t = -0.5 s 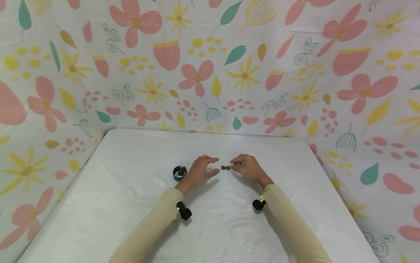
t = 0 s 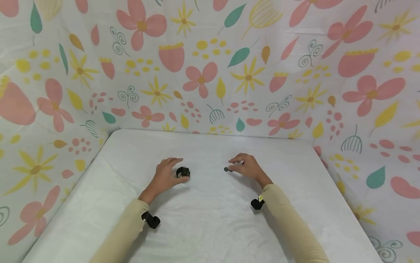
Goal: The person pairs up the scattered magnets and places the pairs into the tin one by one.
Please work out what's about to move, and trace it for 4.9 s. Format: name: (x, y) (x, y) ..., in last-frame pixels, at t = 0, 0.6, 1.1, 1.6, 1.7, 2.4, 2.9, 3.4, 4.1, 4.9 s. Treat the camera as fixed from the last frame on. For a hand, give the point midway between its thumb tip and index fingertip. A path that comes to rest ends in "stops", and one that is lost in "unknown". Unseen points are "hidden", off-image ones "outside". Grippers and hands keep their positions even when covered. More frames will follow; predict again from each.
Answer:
pair of small dark round magnets: (228, 169) (226, 168) (226, 168) (228, 165) (228, 165) (229, 166) (221, 163) (205, 163) (184, 168) hidden
right hand: (236, 165) (232, 169) (232, 170) (233, 167) (234, 167) (235, 168) (227, 165) (211, 165) (190, 168) (190, 172)

